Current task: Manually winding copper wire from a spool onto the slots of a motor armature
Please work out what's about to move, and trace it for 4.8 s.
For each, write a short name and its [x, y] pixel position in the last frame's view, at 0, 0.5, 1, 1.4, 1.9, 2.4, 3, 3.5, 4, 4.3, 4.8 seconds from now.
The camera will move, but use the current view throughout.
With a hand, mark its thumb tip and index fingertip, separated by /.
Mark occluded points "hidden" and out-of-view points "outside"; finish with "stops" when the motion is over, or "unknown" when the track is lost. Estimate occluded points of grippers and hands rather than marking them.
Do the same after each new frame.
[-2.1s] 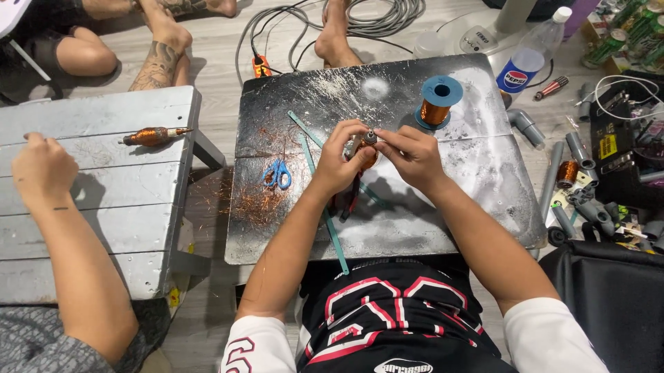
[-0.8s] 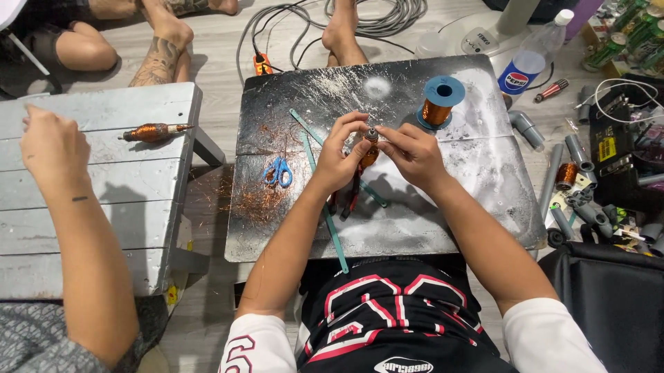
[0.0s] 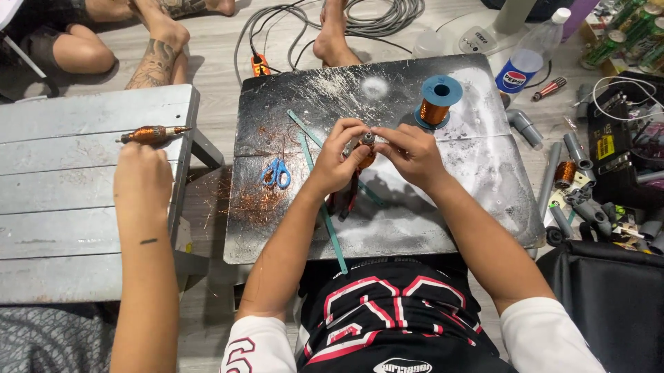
right hand: [373, 145]/[373, 129] [376, 144]/[377, 126] [375, 143]/[379, 119] [376, 142]/[376, 128] [382, 137]/[382, 137] [382, 140]/[380, 141] [382, 137]/[380, 137] [379, 135]/[377, 134] stops

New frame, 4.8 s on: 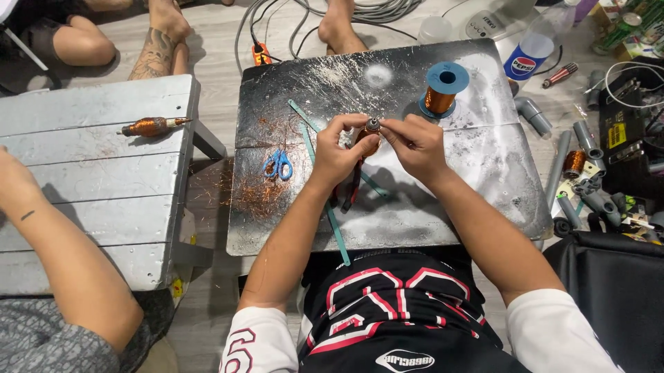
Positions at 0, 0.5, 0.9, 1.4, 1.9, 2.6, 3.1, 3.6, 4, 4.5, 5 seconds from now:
left hand: [380, 137]/[370, 122] [371, 135]/[371, 122] [375, 138]/[374, 120] [367, 136]/[377, 121] [367, 133]/[369, 114] [366, 130]/[374, 117] [372, 132]/[373, 111] [369, 131]/[369, 119] [373, 134]/[371, 119] [374, 136]/[373, 119] [366, 131]/[374, 117]

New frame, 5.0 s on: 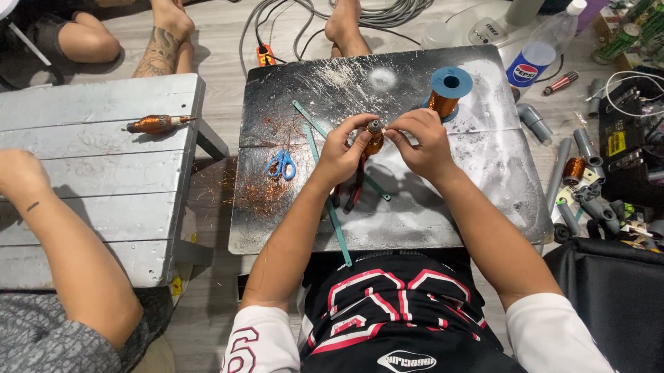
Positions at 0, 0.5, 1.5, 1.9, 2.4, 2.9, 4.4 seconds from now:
left hand: [372, 132]/[379, 119] [388, 140]/[388, 120] [371, 129]/[375, 112] [372, 129]/[378, 113] [381, 134]/[380, 113] [373, 129]/[379, 113] [373, 130]/[374, 110]

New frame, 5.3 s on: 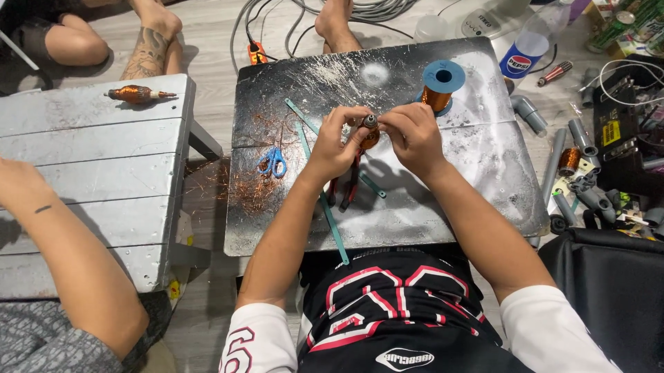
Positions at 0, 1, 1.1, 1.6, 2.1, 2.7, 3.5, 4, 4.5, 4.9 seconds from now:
blue spool of copper wire: [438, 88] [438, 88] [438, 88] [438, 88] [438, 88] [438, 88] [428, 96] [426, 97] [426, 97] [421, 101]

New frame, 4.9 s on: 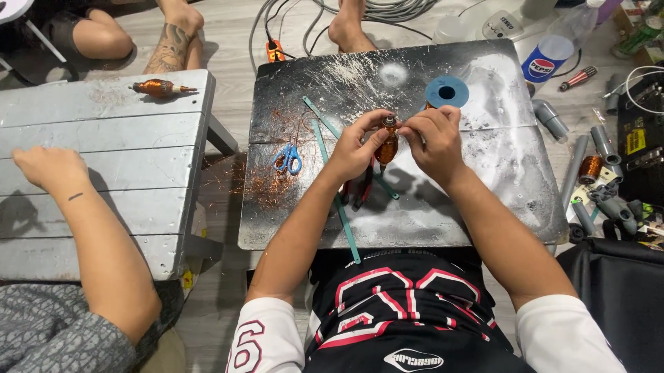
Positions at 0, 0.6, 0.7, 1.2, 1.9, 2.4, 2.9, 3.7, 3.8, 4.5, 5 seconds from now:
left hand: [391, 131]/[395, 113] [389, 131]/[393, 112] [390, 131]/[393, 112] [389, 131]/[393, 112] [378, 128]/[389, 114] [384, 131]/[391, 114] [382, 129]/[388, 116] [383, 129]/[389, 114] [384, 129]/[389, 115] [384, 129]/[388, 113] [388, 135]/[389, 114]

